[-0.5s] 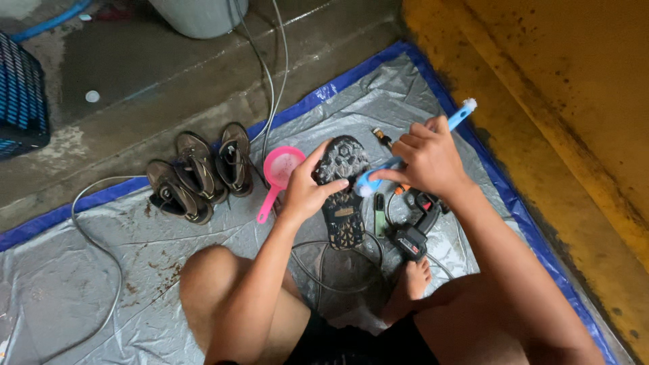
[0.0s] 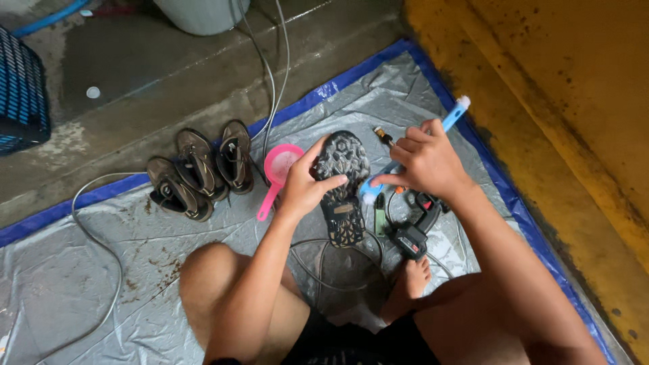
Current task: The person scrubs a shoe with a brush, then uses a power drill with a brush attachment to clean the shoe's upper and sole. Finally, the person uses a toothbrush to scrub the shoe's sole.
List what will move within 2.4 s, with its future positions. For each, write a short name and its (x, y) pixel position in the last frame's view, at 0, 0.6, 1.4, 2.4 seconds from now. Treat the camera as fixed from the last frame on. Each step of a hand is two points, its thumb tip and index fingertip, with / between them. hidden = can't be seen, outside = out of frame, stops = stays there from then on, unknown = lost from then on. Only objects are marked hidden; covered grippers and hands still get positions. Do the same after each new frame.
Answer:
shoe with soapy black sole: (343, 188) (345, 191) (343, 189) (357, 193)
blue long-handled scrub brush: (416, 149) (406, 157) (422, 142) (419, 135)
left hand: (346, 179)/(328, 132) (347, 182)/(332, 136) (349, 182)/(333, 134) (363, 194)/(350, 148)
right hand: (370, 177)/(403, 162) (365, 187)/(397, 170) (374, 164)/(406, 153) (367, 141)/(404, 144)

